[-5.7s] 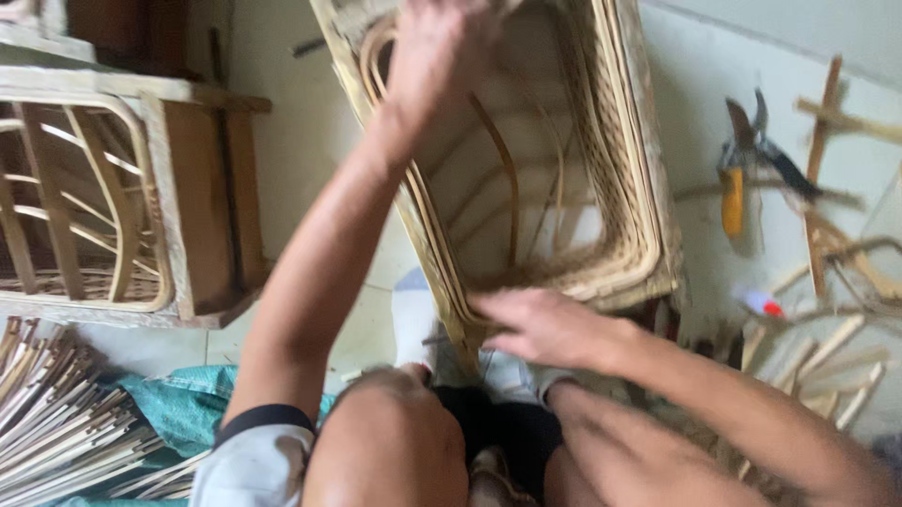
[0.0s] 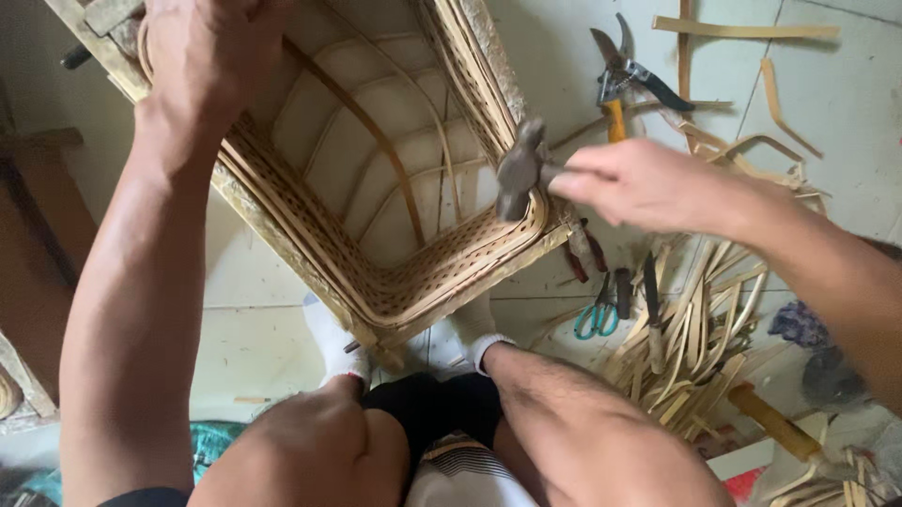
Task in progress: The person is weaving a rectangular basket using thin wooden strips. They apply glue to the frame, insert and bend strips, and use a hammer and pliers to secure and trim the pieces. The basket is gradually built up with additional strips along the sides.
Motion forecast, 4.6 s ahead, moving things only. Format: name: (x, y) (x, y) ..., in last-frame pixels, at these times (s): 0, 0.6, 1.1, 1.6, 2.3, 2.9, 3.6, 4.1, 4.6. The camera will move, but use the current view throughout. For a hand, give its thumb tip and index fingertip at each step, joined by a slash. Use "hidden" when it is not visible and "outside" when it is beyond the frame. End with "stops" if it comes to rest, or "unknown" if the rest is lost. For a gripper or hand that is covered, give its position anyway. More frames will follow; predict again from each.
woven basket in wooden frame: (359, 141) (359, 138) (359, 135) (365, 133) (380, 128) (369, 131) (364, 142) stops
hammer: (543, 173) (529, 298) (580, 250) (548, 313) (532, 299) stops
right hand: (560, 184)/(590, 211) (543, 306)/(539, 276) (585, 276)/(596, 262) (540, 424)/(517, 393) (577, 238)/(571, 210) (248, 208)/(231, 183) (243, 200)/(248, 201) (258, 200)/(260, 196) (251, 195)/(256, 195)

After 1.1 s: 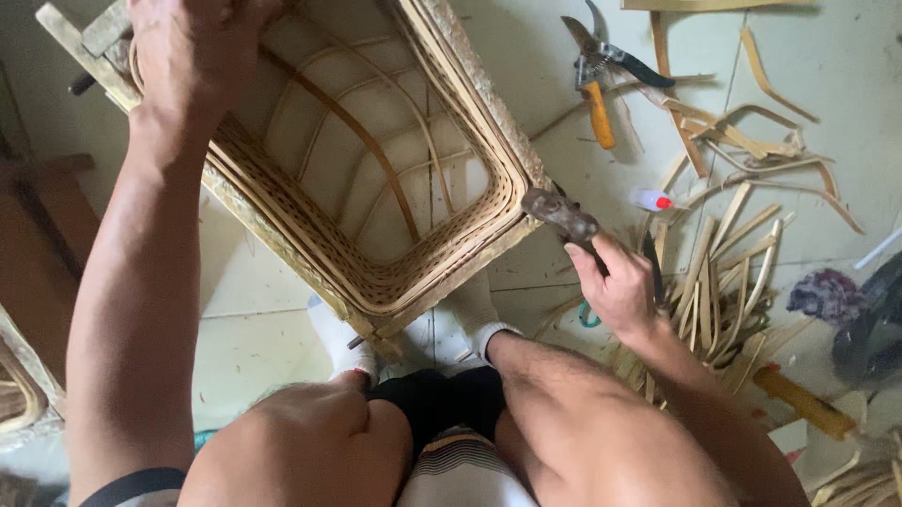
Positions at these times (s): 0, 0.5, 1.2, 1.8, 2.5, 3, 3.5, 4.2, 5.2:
woven basket in wooden frame: (345, 134) (352, 133) (366, 126) (354, 127) (352, 141) stops
hammer: (578, 232) (549, 290) (539, 288) stops
left hand: (251, 9)/(247, 12) (264, 24)/(255, 18) (293, 13)/(286, 8) (281, 29)/(263, 25) (264, 38)/(251, 35) (260, 37)/(247, 32) (260, 36)/(244, 30) (247, 28)/(240, 26) (244, 20)/outside
right hand: (583, 256)/(593, 241) (540, 398)/(515, 368) (564, 212)/(556, 185) (244, 208)/(230, 189) (241, 203)/(248, 207) (258, 205)/(260, 202) (250, 200)/(256, 201) (287, 94)/(275, 94) (412, 40)/(381, 28)

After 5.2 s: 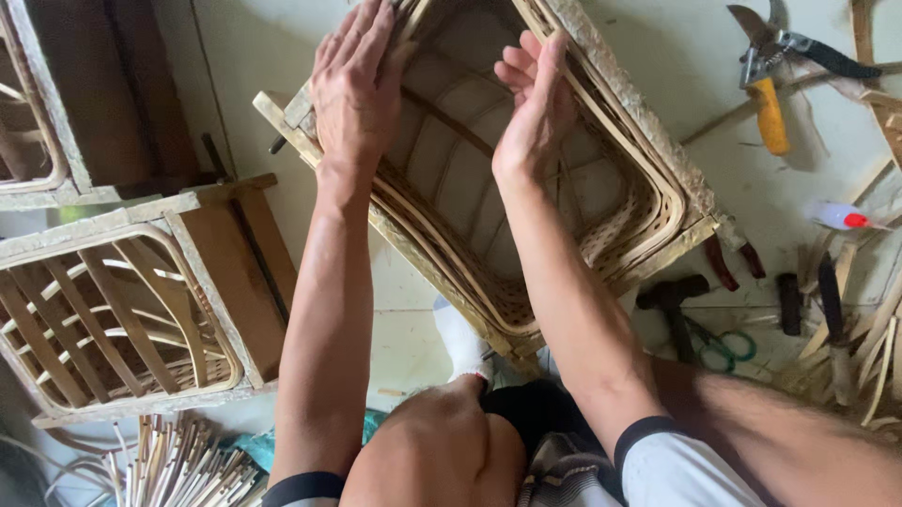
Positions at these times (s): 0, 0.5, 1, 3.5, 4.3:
woven basket in wooden frame: (493, 155) (494, 155) (489, 150) (455, 160) (504, 159)
dark-bladed knife: (834, 327) (834, 327) (834, 327) hidden (411, 7)
left hand: (401, 42)/outside (397, 38)/(397, 11) (396, 24)/outside (338, 55)/(346, 21) (421, 70)/outside
right hand: (564, 44)/(528, 32) (564, 44)/(530, 27) (537, 24)/(509, 18) (846, 293)/(872, 271) (419, 7)/outside

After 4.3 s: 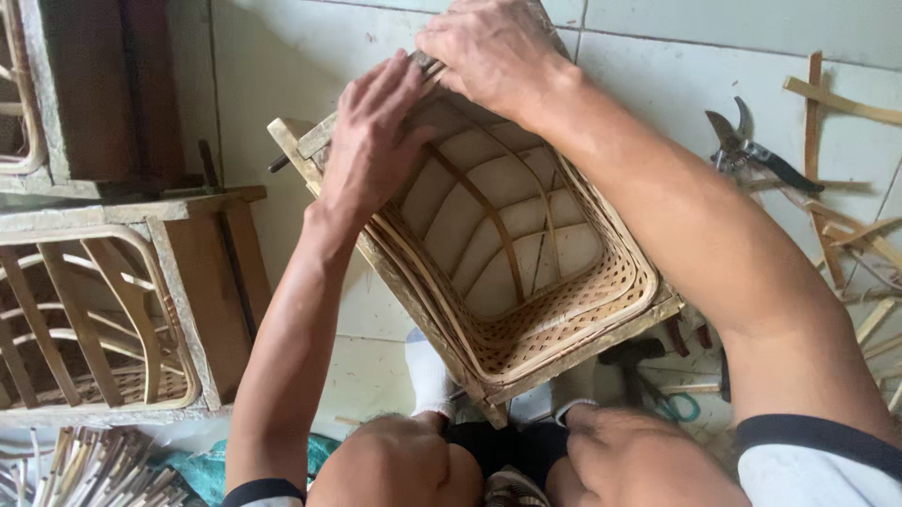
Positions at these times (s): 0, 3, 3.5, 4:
woven basket in wooden frame: (493, 218) (465, 217) (469, 219) (470, 222)
left hand: (429, 128)/(419, 63) (388, 91)/(379, 90) (408, 100)/(388, 95) (412, 98)/(407, 92)
right hand: (436, 72)/(422, 43) outside unknown

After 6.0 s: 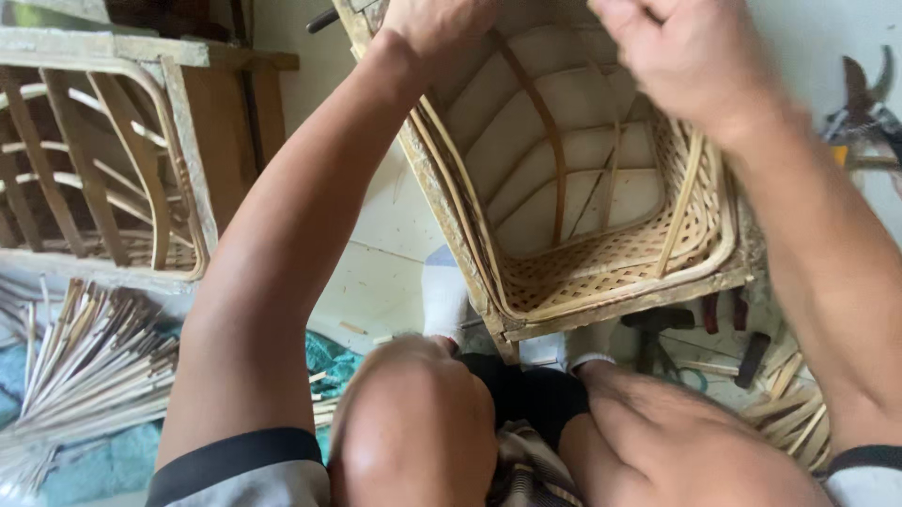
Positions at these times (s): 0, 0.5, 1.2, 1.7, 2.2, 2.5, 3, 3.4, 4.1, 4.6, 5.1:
woven basket in wooden frame: (564, 155) (536, 133) (540, 126) (532, 124) (527, 136) (525, 132) (536, 151) (539, 172) (548, 166) (549, 165) (558, 164)
hammer: (654, 335) (654, 335) (654, 335) (654, 335) (654, 335) (689, 358) (856, 121) (451, 191) (443, 183) (460, 173) (476, 167)
bent bamboo strip: (693, 155) (709, 77) (689, 73) (525, 99) stops
left hand: (458, 21)/(467, 16) (560, 28)/outside (601, 42)/(621, 2) outside (384, 79)/(333, 80) (366, 119)/(326, 117) (378, 131)/(334, 128) (371, 158)/(331, 142) (371, 158)/(334, 137) (369, 157)/(341, 142) (372, 157)/(342, 128)
right hand: (611, 15)/(627, 28) (717, 80)/outside (681, 197)/(761, 124) (701, 166)/(739, 116) outside outside (795, 258)/(714, 246) (467, 192)/(433, 217) (447, 179)/(417, 213) (452, 177)/(421, 209) (459, 195)/(432, 225)

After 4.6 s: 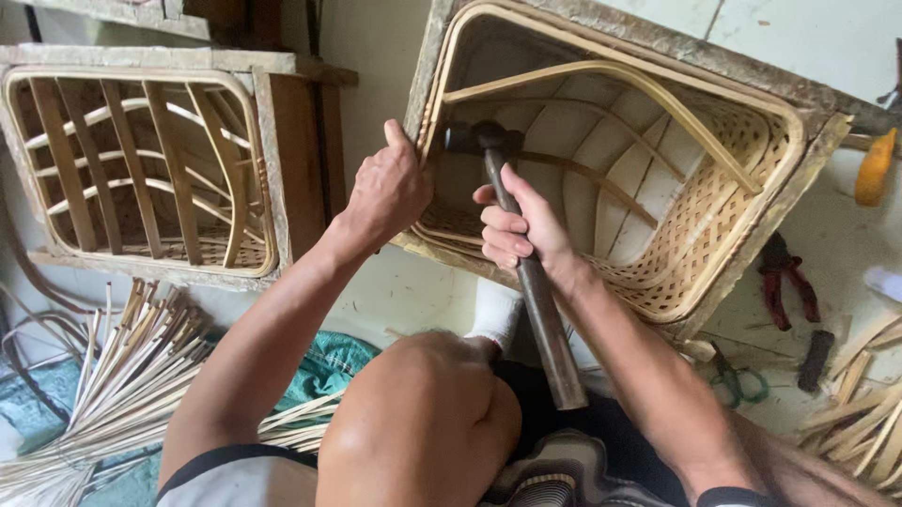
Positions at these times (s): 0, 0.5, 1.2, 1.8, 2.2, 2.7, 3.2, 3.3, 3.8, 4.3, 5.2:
woven basket in wooden frame: (599, 162) (610, 159) (603, 159) (612, 152) (607, 148) (603, 160) (530, 155) (523, 156) (534, 159) (544, 160) (560, 156)
hammer: (500, 183) (517, 175) (571, 4) (489, 121) (488, 271) (684, 281) (791, 316) (760, 280) (761, 200) (786, 116) (819, 196)
left hand: (423, 160)/(398, 146) (428, 158)/(401, 132) (447, 133)/(417, 100) (438, 178)/(410, 158) (470, 127)/(428, 67) (429, 193)/(392, 153) (462, 243)/(441, 192) (492, 263)/(534, 226) (541, 305)/(559, 262) (544, 302)/(561, 260) (536, 296)/(561, 244)
right hand: (508, 172)/(479, 204) (519, 185)/(491, 217) (539, 22)/(551, 40) (499, 170)/(490, 125) (497, 298)/(484, 252) (714, 326)/(701, 289) (843, 391)/(853, 368) (798, 349)/(809, 327) (802, 257)/(796, 238) (835, 178)/(819, 176) (819, 240)/(813, 231)

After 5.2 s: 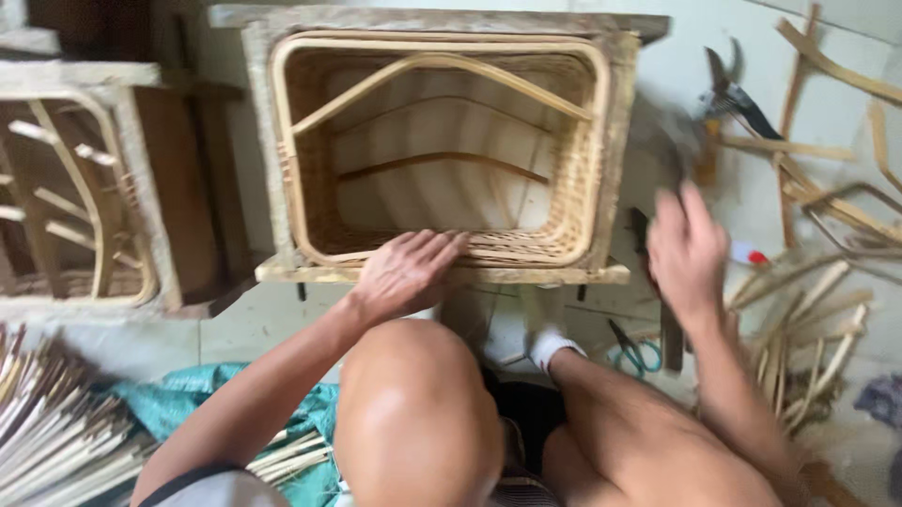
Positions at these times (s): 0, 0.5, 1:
hammer: (674, 183) (605, 308) (613, 314)
left hand: (444, 289)/(459, 236) (452, 282)/(463, 225) (292, 267)/(293, 282)
right hand: (663, 211)/(659, 205) (616, 317)/(619, 314) (602, 429)/(586, 398)

